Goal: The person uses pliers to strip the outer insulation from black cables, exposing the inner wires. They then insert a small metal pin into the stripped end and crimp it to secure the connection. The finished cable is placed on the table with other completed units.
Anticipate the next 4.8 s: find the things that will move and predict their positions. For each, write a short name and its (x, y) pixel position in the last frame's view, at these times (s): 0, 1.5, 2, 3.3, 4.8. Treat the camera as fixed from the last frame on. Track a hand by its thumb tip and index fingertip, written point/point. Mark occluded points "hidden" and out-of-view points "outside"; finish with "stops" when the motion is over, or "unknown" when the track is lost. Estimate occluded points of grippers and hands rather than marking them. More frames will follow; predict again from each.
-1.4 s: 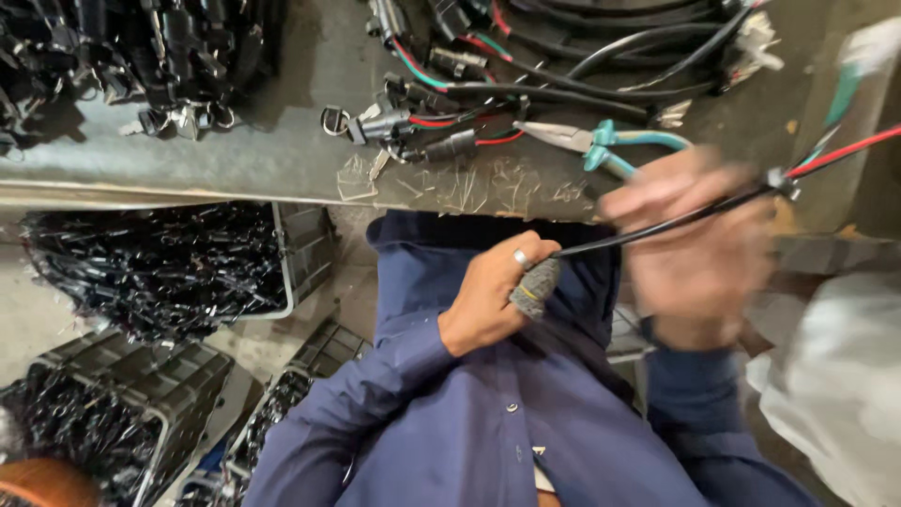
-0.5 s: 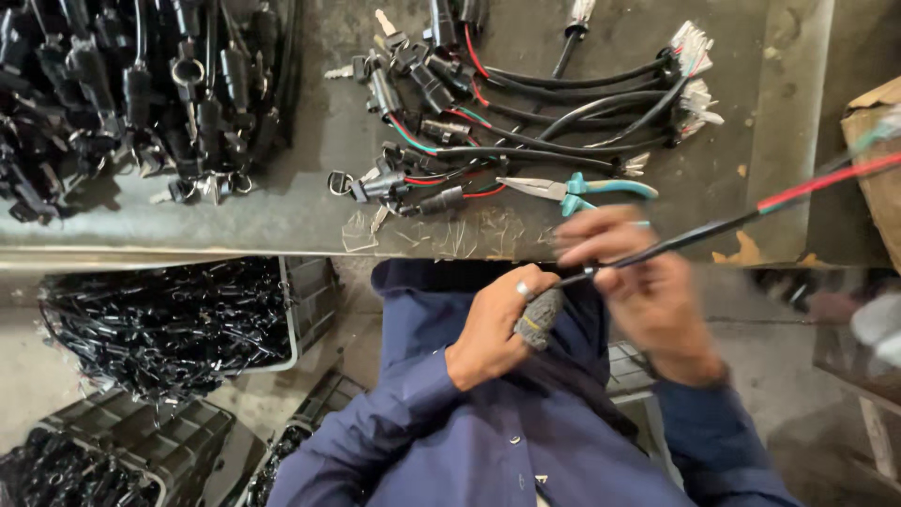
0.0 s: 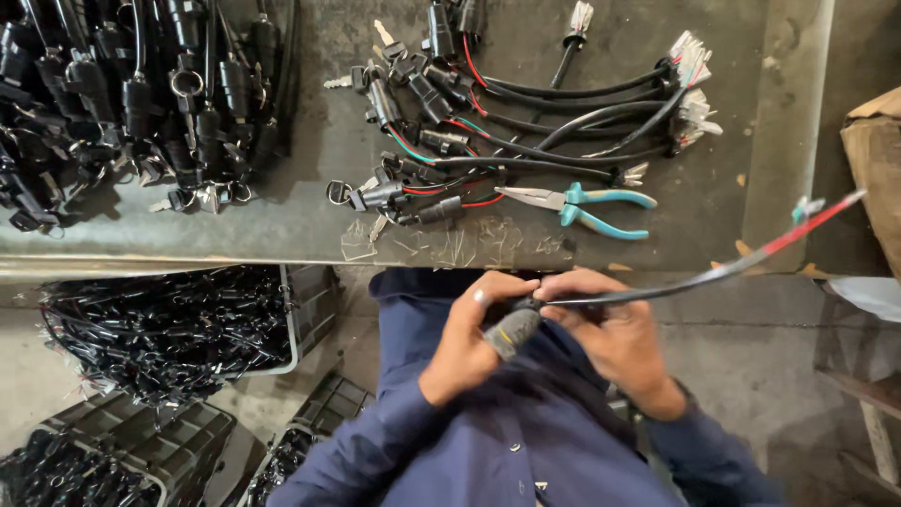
teal-handled needle-nose pliers: (572, 204) (572, 204) (572, 204) (564, 330) (555, 320)
black cable with key switch: (641, 294) (579, 222) (672, 298) (607, 270) (575, 235)
left hand: (533, 320)/(532, 284) (541, 322)/(536, 285) (561, 333)/(557, 297) (513, 318)/(520, 296) (493, 313)/(498, 274)
right hand: (553, 315)/(564, 285) (535, 338)/(530, 310) (551, 347)/(546, 323) (572, 342)/(562, 303) (558, 332)/(564, 310)

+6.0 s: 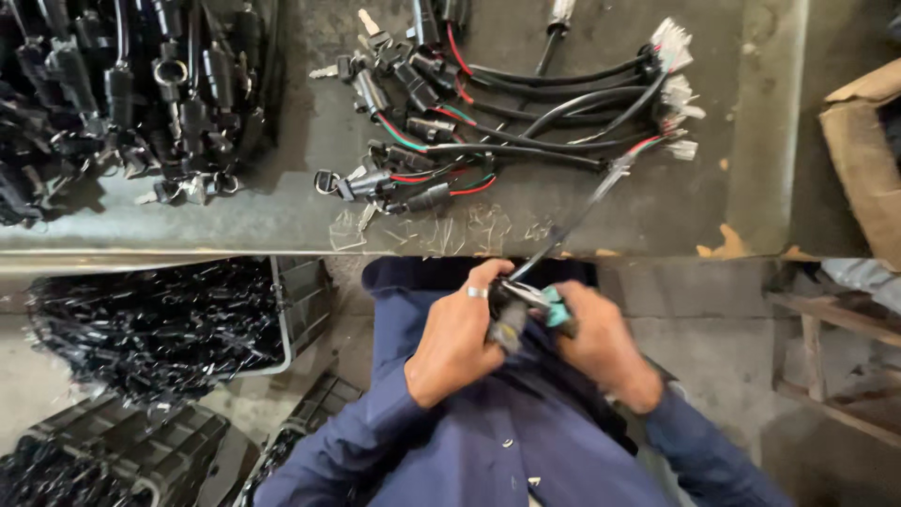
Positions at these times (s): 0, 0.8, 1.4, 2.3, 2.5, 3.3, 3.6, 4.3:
teal-handled needle-nose pliers: (553, 304) (561, 216) (551, 199) stops
black cable with key switch: (486, 149) (507, 128) (465, 56) (667, 272) (661, 261) (671, 242) (669, 217) (663, 272)
left hand: (504, 314)/(496, 267) (393, 131)/(423, 99) (407, 109)/(421, 54) (563, 333)/(586, 304) (554, 323)/(562, 306) (550, 313)/(555, 305) (544, 299)/(547, 289) (522, 330)/(545, 283)
right hand: (544, 316)/(548, 292) (571, 240)/(573, 195) (572, 233)/(569, 200) (829, 207)/(775, 233) (809, 182)/(755, 204) (635, 259)/(612, 274) (562, 288)/(556, 273) (562, 298)/(571, 289)

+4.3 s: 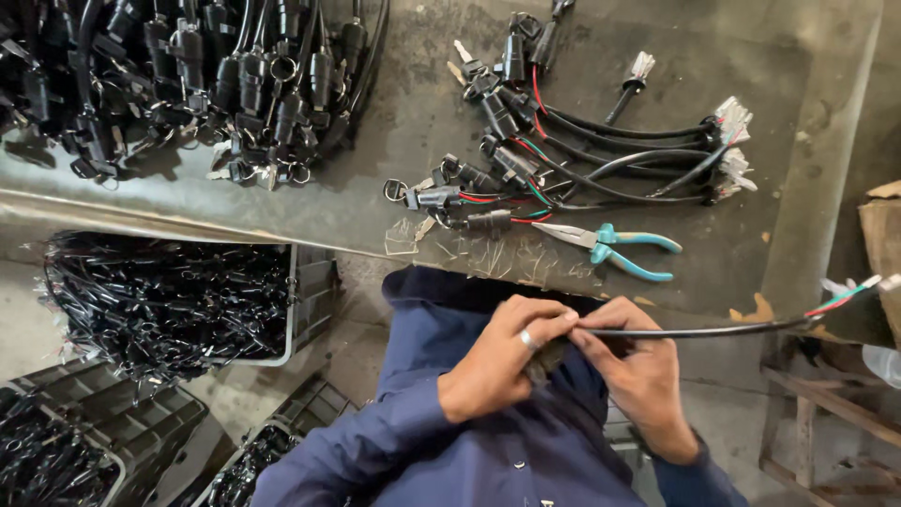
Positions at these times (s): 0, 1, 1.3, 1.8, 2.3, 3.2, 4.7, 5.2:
teal-handled needle-nose pliers: (602, 244) (602, 244) (602, 244) (602, 244) (602, 244) (602, 244) (578, 332) (564, 331)
black cable with key switch: (676, 334) (651, 267) (626, 257) (639, 259) (651, 237) (676, 299) (580, 235) (569, 240)
left hand: (539, 364)/(574, 321) (558, 334)/(556, 287) (569, 336)/(551, 290) (545, 310)/(540, 286) (571, 303)/(558, 281) (580, 323)/(571, 285) (531, 332)/(531, 309) (524, 322)/(518, 298)
right hand: (581, 341)/(590, 333) (553, 351)/(555, 316) (566, 350)/(569, 305) (564, 354)/(570, 305) (568, 351)/(577, 300) (558, 327)/(567, 298) (587, 354)/(582, 318) (575, 349)/(569, 318)

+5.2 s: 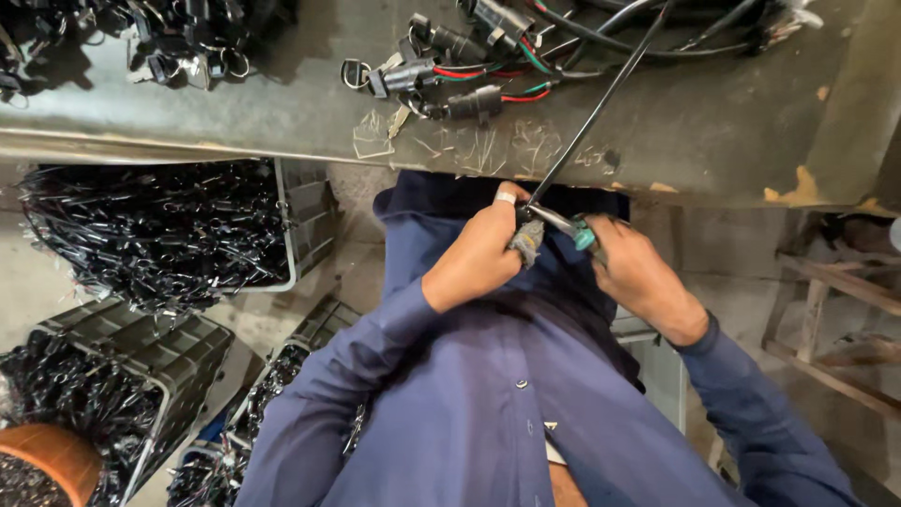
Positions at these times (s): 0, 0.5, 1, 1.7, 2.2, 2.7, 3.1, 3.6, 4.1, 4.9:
teal-handled needle-nose pliers: (581, 237) (573, 238) (559, 252) (565, 242) (626, 149) (666, 96) stops
black cable with key switch: (588, 124) (597, 136) (598, 148) (571, 116) hidden hidden hidden hidden hidden hidden
black cable with key switch: hidden hidden hidden hidden hidden (653, 1) (705, 179) (735, 210) (697, 194) (680, 205)
left hand: (534, 231)/(527, 202) (504, 229)/(510, 190) (502, 234)/(510, 190) (497, 251)/(507, 172) (307, 80)/outside (541, 76)/outside (580, 260)/(599, 234) (586, 278)/(605, 251) (556, 240)/(568, 195) (559, 242)/(569, 195)
right hand: (594, 253)/(587, 220) (571, 258)/(580, 227) (560, 271)/(559, 236) (558, 252)/(561, 228) (623, 184)/(644, 129) (684, 148)/(684, 110) outside (759, 153)/(697, 169) (609, 217)/(612, 202) (610, 221)/(620, 212)

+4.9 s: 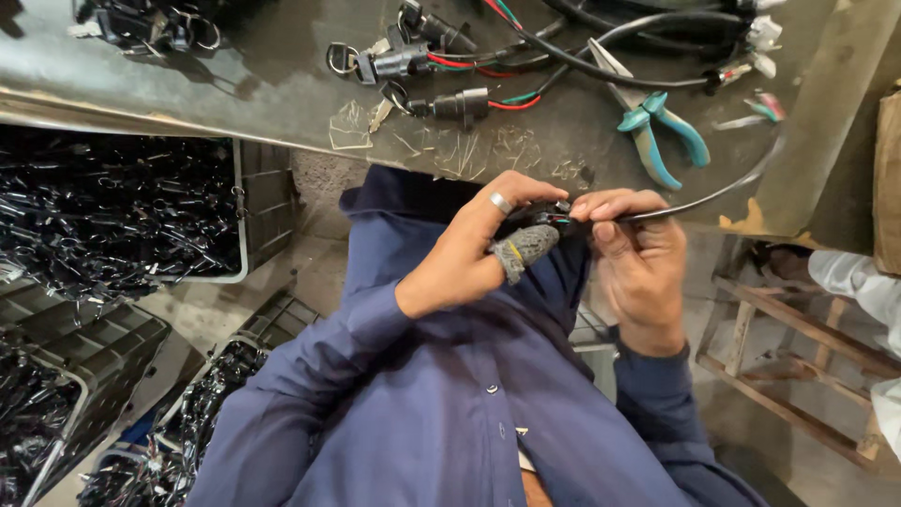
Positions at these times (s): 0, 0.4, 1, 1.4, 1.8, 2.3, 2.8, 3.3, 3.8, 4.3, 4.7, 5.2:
teal-handled needle-nose pliers: (645, 113) (645, 113) (645, 113) (645, 113) (645, 113) (645, 113) (645, 113) (645, 113) (563, 253) (574, 235) (580, 256) (568, 239)
black cable with key switch: (662, 213) (698, 204) (716, 226) (704, 220) (716, 216) (693, 192) (624, 149) (601, 118) (606, 118) (600, 142) (619, 171) (585, 140)
left hand: (545, 241)/(560, 195) (559, 236)/(566, 199) (567, 243)/(573, 205) (564, 248)/(578, 205) (565, 242)/(589, 189) (549, 249)/(575, 198) (546, 232)/(541, 188) (524, 197)/(531, 180) (538, 227)/(541, 180) (525, 239)/(530, 204) (533, 281)/(570, 226) (521, 237)/(523, 190)
right hand: (594, 224)/(605, 215) (615, 230)/(629, 203) (644, 226)/(661, 217) (634, 233)/(645, 215) (595, 238)/(610, 214) (578, 229)/(631, 185) (566, 238)/(584, 196) (623, 163)/(679, 120) (549, 289)/(553, 243) (579, 253)/(574, 211) (567, 253)/(559, 227) (581, 263)/(574, 217)

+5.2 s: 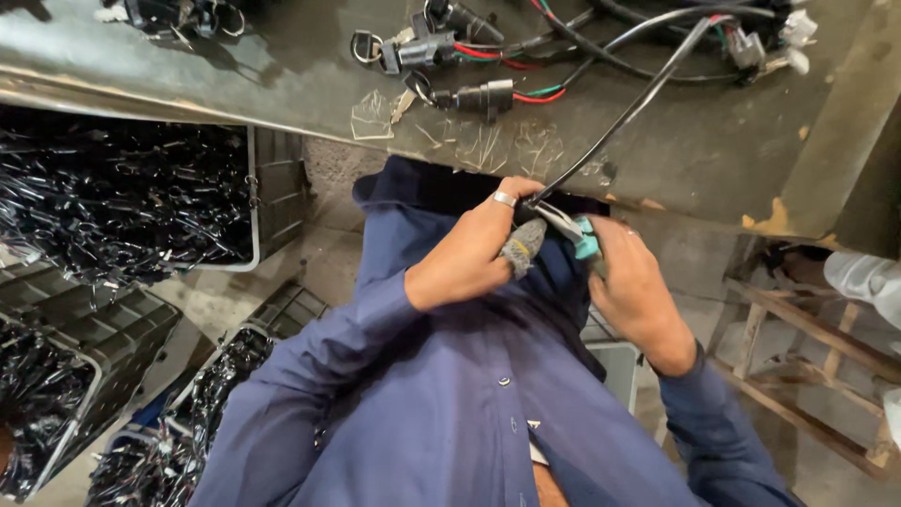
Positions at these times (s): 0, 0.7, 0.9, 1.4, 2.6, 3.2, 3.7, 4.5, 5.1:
teal-handled needle-nose pliers: (584, 237) (573, 236) (561, 249) (551, 252) (717, 90) stops
black cable with key switch: (608, 135) (603, 115) (611, 124) (605, 129) hidden hidden hidden hidden hidden
black cable with key switch: (619, 65) (619, 65) (619, 65) (619, 65) hidden (747, 219) (730, 160) (717, 210) (713, 191)
left hand: (539, 232)/(543, 184) (501, 228)/(515, 187) (505, 213)/(505, 198) (495, 220)/(500, 190) unknown
right hand: (596, 261)/(591, 214) (578, 254)/(575, 219) (561, 255)/(565, 234) (536, 272)/(541, 247) (698, 154)/(671, 108) (708, 189)/(684, 147) (612, 204)/(602, 194) (593, 227)/(626, 194) (592, 205)/(619, 169)

